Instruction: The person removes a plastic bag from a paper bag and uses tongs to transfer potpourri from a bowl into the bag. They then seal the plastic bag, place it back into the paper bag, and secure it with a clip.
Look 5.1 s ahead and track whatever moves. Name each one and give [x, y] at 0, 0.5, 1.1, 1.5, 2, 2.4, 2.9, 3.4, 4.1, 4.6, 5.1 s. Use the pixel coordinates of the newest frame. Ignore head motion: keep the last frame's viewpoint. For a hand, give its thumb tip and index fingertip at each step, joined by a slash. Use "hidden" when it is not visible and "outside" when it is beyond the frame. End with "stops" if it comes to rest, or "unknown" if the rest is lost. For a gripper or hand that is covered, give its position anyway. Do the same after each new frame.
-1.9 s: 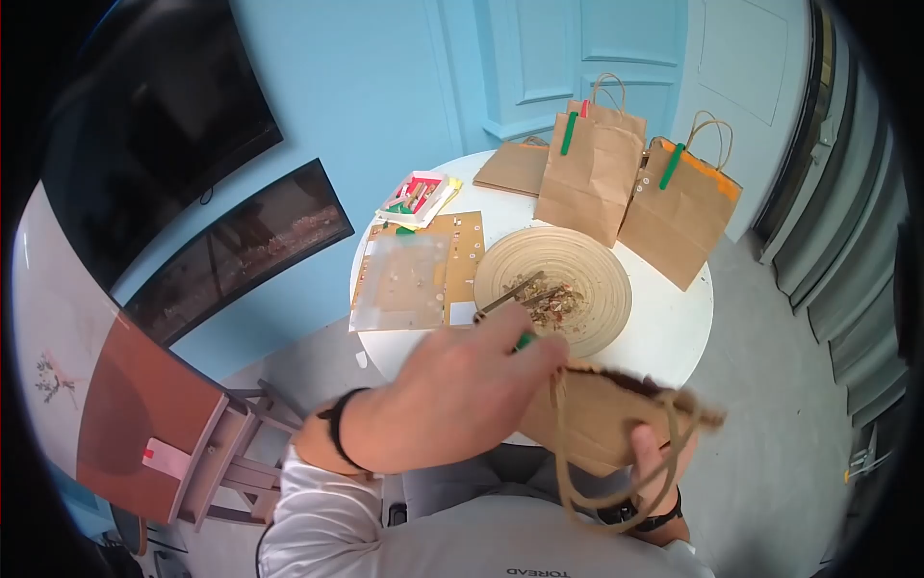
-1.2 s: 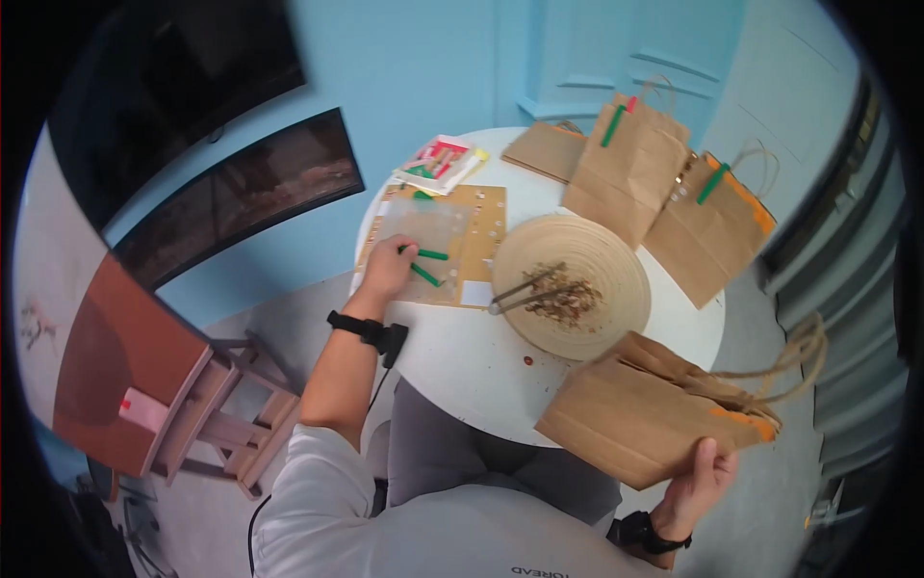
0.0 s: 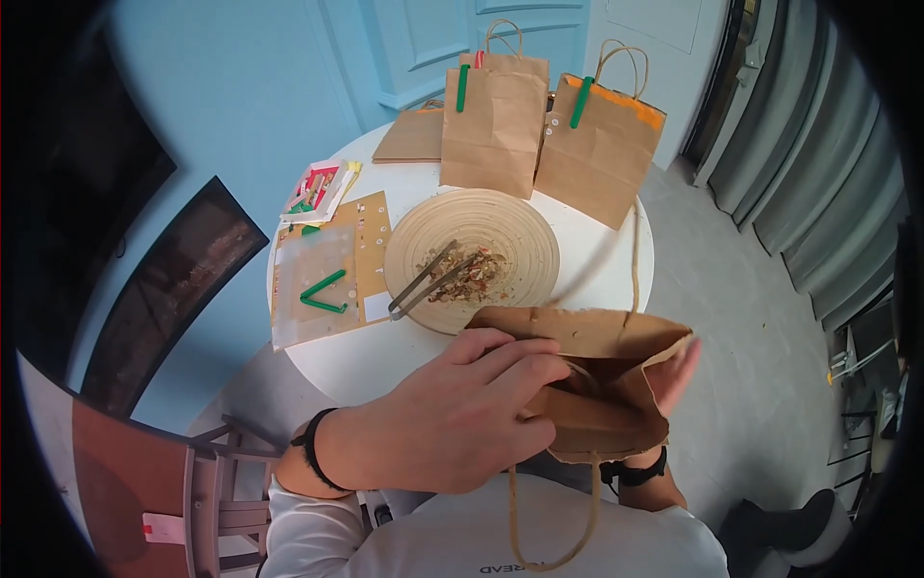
brown paper bag with short orange strip: [599, 379] [605, 387] [595, 374] [574, 399] [573, 175] [353, 114] [357, 146] [366, 152] stops
zip bag with many orange dots: hidden hidden hidden [605, 202] [211, 331] [269, 376] [269, 369] [289, 358] [487, 335] [505, 344] [533, 333]
left hand: [522, 444]/[518, 433] [510, 463]/[548, 440] [541, 396]/[534, 387] [381, 133]/[423, 69] [171, 329]/[173, 313] [216, 377]/[220, 368] [234, 378]/[238, 371] [257, 369]/[258, 352] [440, 335]/[457, 322] [482, 339]/[481, 333] [524, 353]/[524, 350]
right hand: [644, 388]/[672, 328] [615, 412]/[630, 420] [609, 428]/[622, 439] [646, 409]/[658, 391] [728, 196]/[735, 165] [384, 55]/[397, 39] [384, 106]/[382, 100] [400, 97]/[428, 78] [527, 298]/[524, 297] [523, 291]/[536, 281] [533, 337]/[533, 347]

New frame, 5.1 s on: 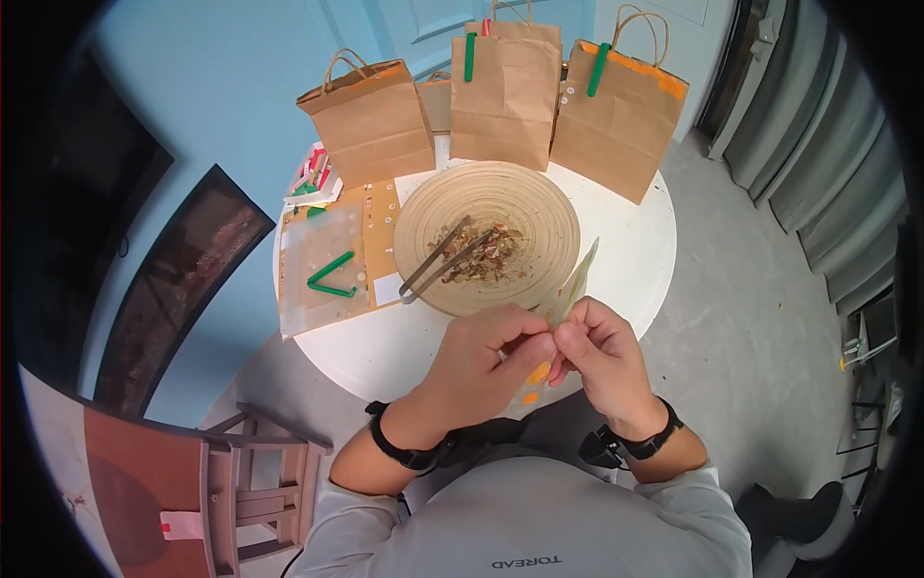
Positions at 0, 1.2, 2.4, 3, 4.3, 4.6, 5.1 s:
zip bag with many orange dots: [557, 321] [540, 347] [529, 340] [527, 333] [530, 250] [518, 227] [501, 216]
left hand: [548, 344]/[547, 339] [539, 350]/[527, 355] [531, 371]/[504, 373] [513, 403]/[496, 358] [521, 340]/[484, 292] [537, 306]/[528, 277] [529, 262]/[541, 249]
right hand: [557, 325]/[557, 335] [551, 325]/[526, 336] [529, 346]/[525, 365] [565, 318]/[582, 354] [588, 282]/[567, 271] [586, 222]/[568, 240] [565, 167]/[563, 208]

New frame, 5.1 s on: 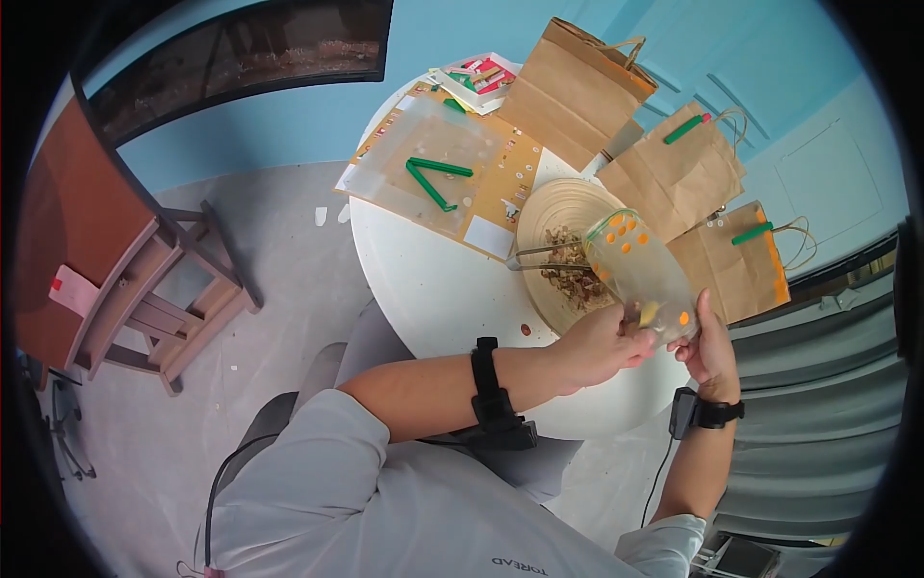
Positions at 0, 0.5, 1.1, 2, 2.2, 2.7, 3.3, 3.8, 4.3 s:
zip bag with many orange dots: [640, 275] [641, 253] [657, 243] [677, 236] [672, 233] [670, 228] [685, 229] [634, 324] [602, 339]
left hand: [651, 333]/[649, 325] [665, 299]/[666, 302] [636, 382]/[619, 308] [611, 372]/[598, 310] [610, 372]/[596, 310] [609, 370]/[595, 310] [604, 369]/[594, 311] [565, 303]/[596, 281] [563, 342]/[588, 312]
right hand: [706, 287]/[670, 305] [708, 244]/[683, 262] [715, 220]/[700, 228] [723, 222]/[720, 218] [721, 222]/[719, 219] [725, 229]/[720, 223] [730, 254]/[729, 249] [698, 372]/[687, 334] [652, 370]/[659, 340]

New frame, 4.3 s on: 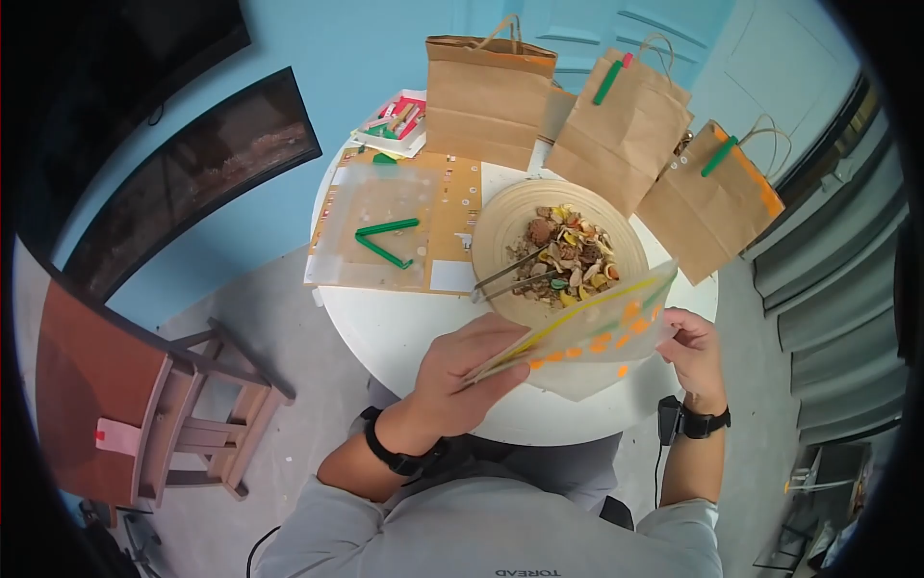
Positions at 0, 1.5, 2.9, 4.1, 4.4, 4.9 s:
zip bag with many orange dots: [592, 335] [405, 199] stops
brown paper bag with long orange strip and white stickers: [707, 202] [707, 202] [685, 412] [689, 445] [688, 443] [646, 461]
green sealing clip: [719, 156] [719, 156] [537, 205] [404, 260] stops
left hand: [525, 370]/[539, 333] [359, 263]/[333, 242] [597, 307]/[585, 301] [686, 453]/[731, 436] [684, 459]/[711, 445] [619, 507]/[616, 514]
right hand: [654, 347]/[652, 315] [760, 200]/[788, 193] [748, 451]/[755, 449] [716, 472]/[734, 468] [715, 473]/[736, 466] [718, 558]/[740, 496]

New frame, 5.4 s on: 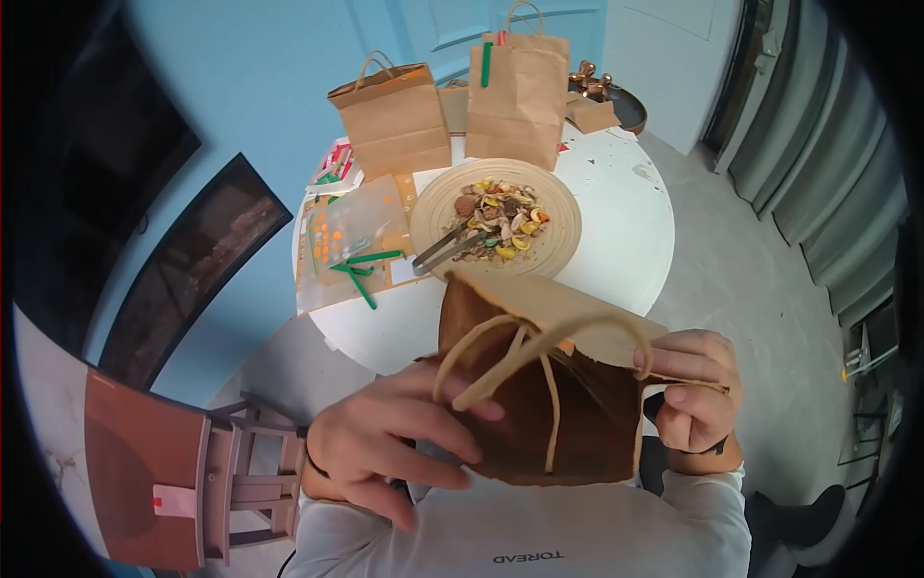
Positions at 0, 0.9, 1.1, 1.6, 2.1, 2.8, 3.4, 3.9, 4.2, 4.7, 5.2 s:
brown paper bag with long orange strip and white stickers: [556, 373] [549, 368] [544, 366] [640, 312] [685, 125] [625, 117] stops
clear zip bag with green-yellow seal: hidden hidden hidden [291, 296] [370, 305] [424, 270] [424, 298] [512, 307] [496, 318] [525, 313] [542, 318]
left hand: [421, 533]/[450, 483] [504, 435]/[493, 425] [514, 423]/[511, 412] [132, 326]/[127, 264] [323, 301]/[331, 284] [404, 288]/[407, 266] [413, 336]/[410, 320] [471, 313]/[494, 285] [452, 340]/[464, 324] [517, 332]/[506, 340] [552, 354]/[522, 355]
right hand: [663, 393]/[658, 388] [636, 421]/[619, 428] [635, 420]/[618, 429] [744, 315]/[748, 285] [768, 129]/[775, 114] [674, 100]/[672, 95] [720, 120]/[721, 112] [530, 289]/[529, 266] [525, 270]/[521, 270] [532, 318]/[545, 308] [544, 324]/[547, 331]

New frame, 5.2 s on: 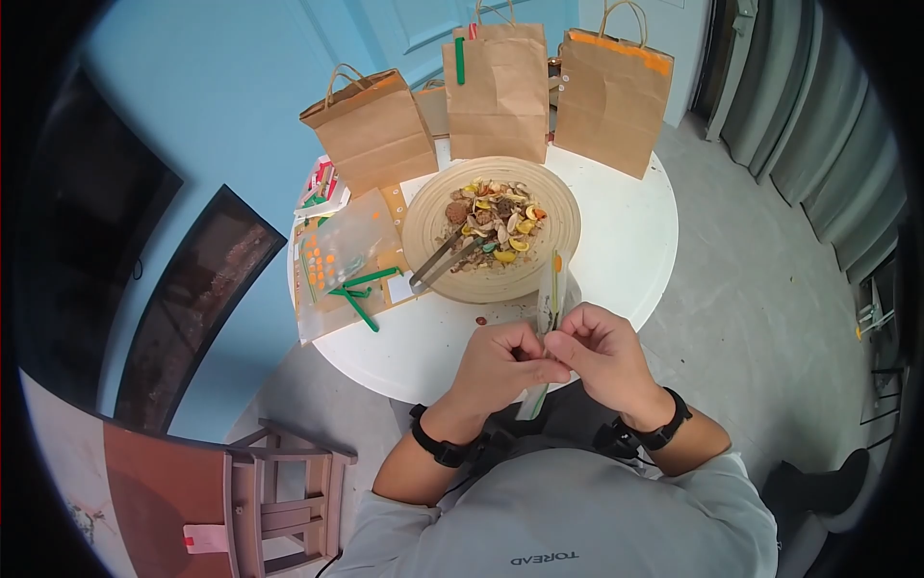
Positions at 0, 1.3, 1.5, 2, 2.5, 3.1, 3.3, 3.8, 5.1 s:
clear zip bag with green-yellow seal: [549, 329] [534, 323] [552, 306] [523, 237] [525, 227] [503, 229] [495, 220] [478, 194] [471, 170]
left hand: [563, 366]/[532, 370] [564, 367]/[549, 321] [571, 350]/[562, 318] [509, 254]/[536, 241] [494, 228]/[533, 214] [507, 290]/[454, 234] [492, 260]/[478, 231] [440, 193]/[472, 222] [462, 214]/[447, 217]
right hand: [551, 336]/[555, 343] [581, 287]/[588, 311] [574, 257]/[579, 281] [621, 222]/[581, 220] [602, 194]/[570, 192] [579, 192]/[553, 201] [567, 175]/[540, 192] [532, 150]/[524, 161] [510, 131]/[506, 158]

